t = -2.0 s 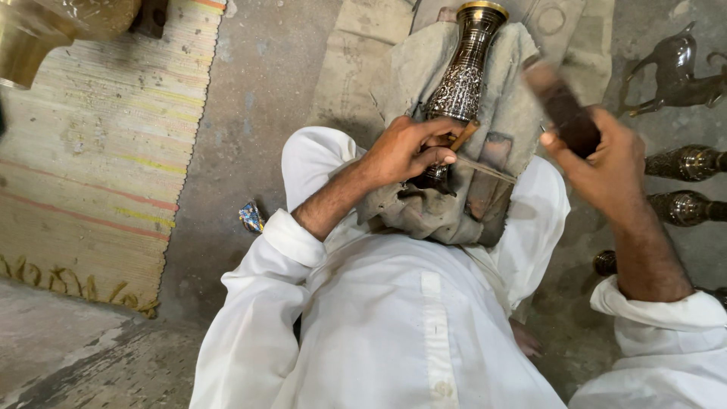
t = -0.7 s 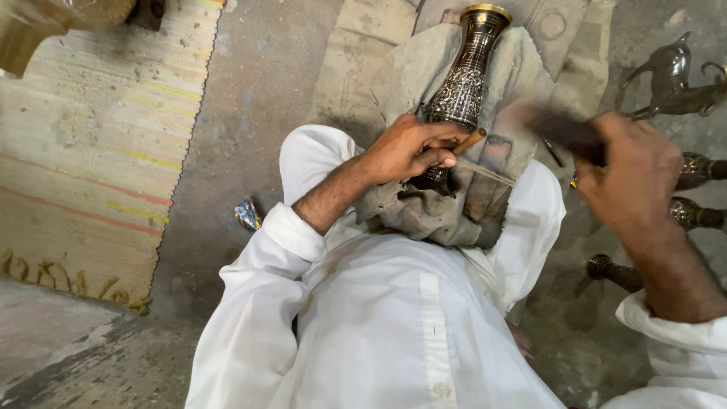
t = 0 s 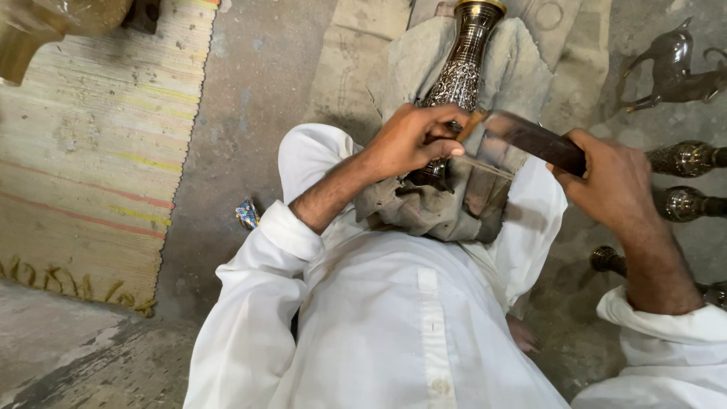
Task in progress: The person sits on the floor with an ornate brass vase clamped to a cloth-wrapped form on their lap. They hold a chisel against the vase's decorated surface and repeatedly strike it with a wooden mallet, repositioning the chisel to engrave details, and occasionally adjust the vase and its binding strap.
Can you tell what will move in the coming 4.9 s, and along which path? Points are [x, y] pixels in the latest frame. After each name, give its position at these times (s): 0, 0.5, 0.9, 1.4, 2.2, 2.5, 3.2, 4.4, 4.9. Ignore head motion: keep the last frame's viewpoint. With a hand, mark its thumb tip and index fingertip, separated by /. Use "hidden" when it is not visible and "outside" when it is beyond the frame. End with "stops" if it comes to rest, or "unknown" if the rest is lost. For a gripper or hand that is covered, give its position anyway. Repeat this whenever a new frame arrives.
small orange-brown chisel: [469, 126] [477, 135] [476, 135] [477, 136] [478, 141] [477, 140] [476, 133] [417, 139] [416, 159]
dark wooden mallet stick: [538, 142] [549, 139] [541, 140] [543, 138] [545, 146] [538, 150] [564, 127] hidden hidden
thin beige binding strap: [484, 166] [484, 166] [484, 166] [484, 166] [484, 166] [484, 166] [484, 166] [461, 157] [444, 172]
left hand: [458, 153]/[466, 126] [466, 158]/[472, 133] [466, 156]/[473, 133] [465, 158]/[473, 134] [467, 161]/[478, 135] [463, 159]/[474, 137] [464, 154]/[470, 132] [434, 179]/[418, 134] [432, 192]/[417, 162]
right hand: [553, 172]/[566, 151] [548, 160]/[566, 150] [551, 162]/[565, 150] [546, 158]/[565, 149] [555, 165]/[569, 152] [559, 176]/[571, 157] [559, 160]/[575, 145] [559, 221]/[562, 216] [481, 167]/[481, 165]

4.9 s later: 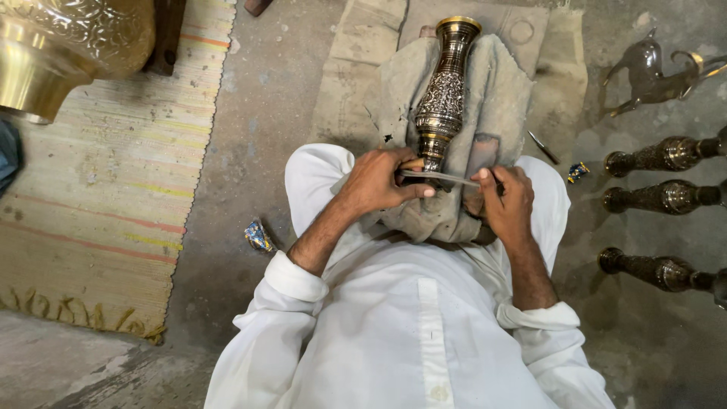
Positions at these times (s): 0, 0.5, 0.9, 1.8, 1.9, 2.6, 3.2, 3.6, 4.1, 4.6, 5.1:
engraved black and brass vase: [441, 105] [441, 105] [441, 103] [488, 58] [490, 56] [442, 115] stops
small orange-brown chisel: [412, 165] [415, 232] [417, 228] [424, 198] [424, 199] [408, 233] [396, 187] [388, 159] [379, 123] [381, 109] [383, 94]
thin beige binding strap: [441, 177] [446, 207] [456, 203] [463, 189] [465, 189] [460, 197] [449, 162] [441, 129] [446, 122] [470, 119] [470, 119]
left hand: [430, 194]/[414, 168] [406, 221]/[413, 215] [408, 233]/[418, 213] [418, 200]/[426, 183] [418, 200]/[427, 183] [420, 221]/[421, 215] [428, 162]/[424, 159] [388, 149]/[384, 131] [385, 123]/[386, 107] [362, 119]/[362, 114] [396, 113]/[393, 95]
right hand: [475, 170]/[475, 168] [475, 149]/[474, 114] [456, 132]/[410, 118] [470, 36]/[505, 19] [464, 28]/[500, 15] [412, 91]/[453, 99] [465, 166]/[473, 168] [473, 155]/[479, 145] [487, 143]/[492, 132] [551, 196]/[557, 188] [511, 247]/[517, 238]

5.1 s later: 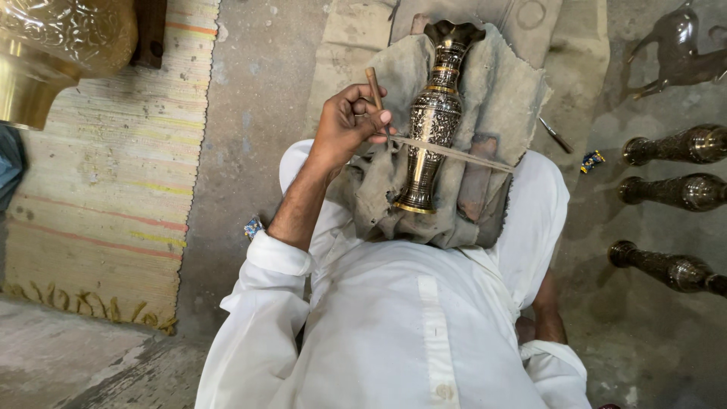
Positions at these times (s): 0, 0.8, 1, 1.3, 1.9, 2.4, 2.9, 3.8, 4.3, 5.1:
small orange-brown chisel: [375, 91] [406, 83] [445, 78] [479, 86] [486, 95] [480, 86] [442, 133] [471, 148] stops
dark wooden mallet stick: hidden hidden hidden hidden [668, 131] [612, 120] [531, 182] [549, 152] [537, 157] [542, 166]
left hand: [389, 113]/[386, 91] [415, 109]/[416, 84] [444, 108]/[444, 76] [471, 113]/[481, 76] [471, 117]/[481, 87] [469, 109]/[476, 76] [441, 158]/[443, 126] [458, 165]/[466, 139] stops
right hand: [516, 245]/[523, 234] [515, 249]/[524, 246] [514, 248]/[524, 247] [519, 248]/[531, 250] [596, 171]/[629, 158] [579, 167]/[602, 154] [511, 203]/[505, 192] [548, 175]/[566, 165] [558, 179]/[577, 167] [558, 184]/[575, 174]

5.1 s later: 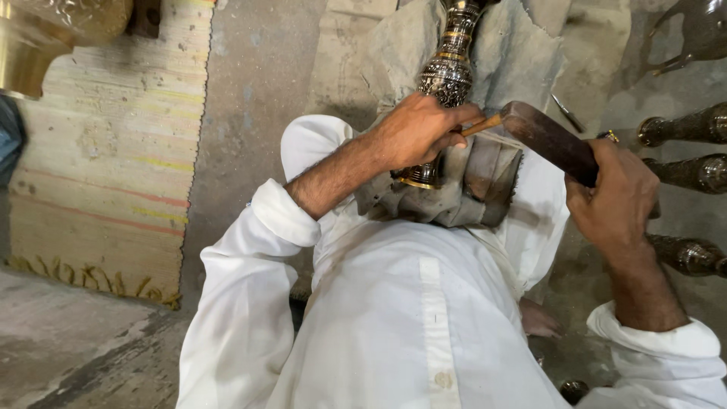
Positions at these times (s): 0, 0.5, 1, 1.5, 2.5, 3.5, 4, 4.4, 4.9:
small orange-brown chisel: [480, 126] [479, 118] [463, 123] [464, 124] [465, 128] [446, 118] [448, 121] [446, 123] [442, 116]
dark wooden mallet stick: [553, 143] [554, 138] [605, 107] [545, 119] [553, 128] [531, 102] [566, 75] [551, 86] [593, 64]
left hand: [465, 142]/[478, 115] [466, 139]/[476, 109] [455, 144]/[463, 111] [454, 141]/[462, 113] [456, 142]/[468, 116] [441, 135]/[448, 103] [440, 137]/[448, 106] [440, 140]/[449, 112] [439, 133]/[446, 103]
right hand: [569, 163]/[588, 152] [577, 172]/[593, 151] [559, 143]/[580, 144] [568, 133]/[586, 124] [585, 143]/[604, 132] [565, 112]/[573, 94] [573, 107]/[583, 90] [576, 104]/[591, 89] [591, 110]/[605, 89]

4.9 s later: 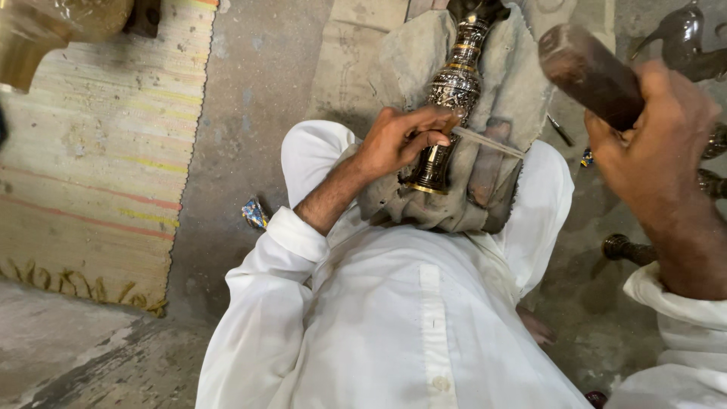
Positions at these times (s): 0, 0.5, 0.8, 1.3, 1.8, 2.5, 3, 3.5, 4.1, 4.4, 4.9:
small orange-brown chisel: [448, 124] [429, 121] [428, 119] [424, 125] [423, 128] [422, 123] [411, 102] [483, 136] [479, 141] stops
dark wooden mallet stick: [593, 80] [527, 97] [517, 80] [505, 83] [495, 81] [513, 74] [530, 98] [548, 147] [546, 149] [550, 147] [568, 138]
left hand: [444, 141]/[452, 112] [426, 137]/[431, 110] [428, 137]/[429, 112] [423, 136]/[428, 114] [417, 137]/[428, 116] [423, 135]/[429, 110] [422, 130]/[423, 102] [469, 156]/[480, 126] [466, 158]/[476, 132] stops
right hand: [590, 122]/[604, 102] [554, 111]/[566, 87] [569, 103]/[561, 68] [556, 88]/[547, 54] [547, 82]/[541, 51] [565, 85]/[564, 51] [566, 128]/[574, 107] [543, 177]/[563, 157] [563, 172]/[577, 159] [564, 167]/[583, 160] [568, 163]/[584, 157]

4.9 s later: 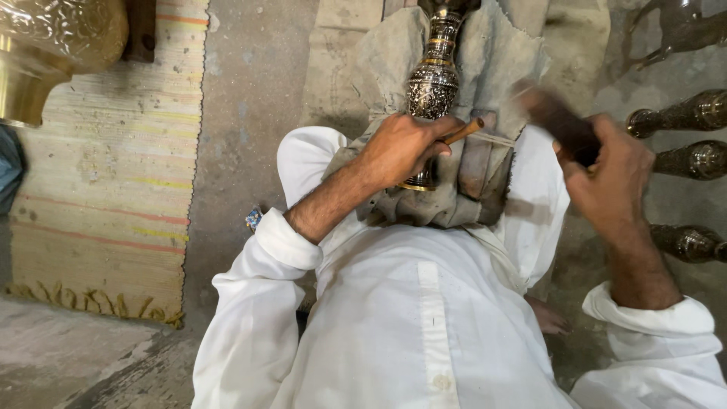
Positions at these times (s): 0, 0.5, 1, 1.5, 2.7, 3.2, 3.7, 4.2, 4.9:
small orange-brown chisel: [462, 132] [458, 133] [450, 135] [441, 133] [417, 127] [409, 125] [386, 106] [479, 115] [476, 112]
dark wooden mallet stick: [559, 122] [538, 129] [531, 126] [523, 117] [508, 52] [479, 74] [518, 100] [554, 133] [570, 110]
left hand: [452, 151]/[460, 124] [449, 152]/[456, 125] [443, 153]/[450, 121] [434, 150]/[440, 119] [413, 142]/[418, 114] [409, 141]/[410, 115] [400, 129]/[396, 104] [466, 135]/[478, 106] [463, 132]/[472, 103]
right hand: [561, 147]/[577, 139] [567, 145]/[579, 137] [565, 137]/[578, 127] [568, 122]/[578, 113] [534, 88]/[539, 61] [530, 73]/[522, 56] [529, 133]/[546, 116] [544, 161]/[562, 149] [572, 142]/[593, 133]

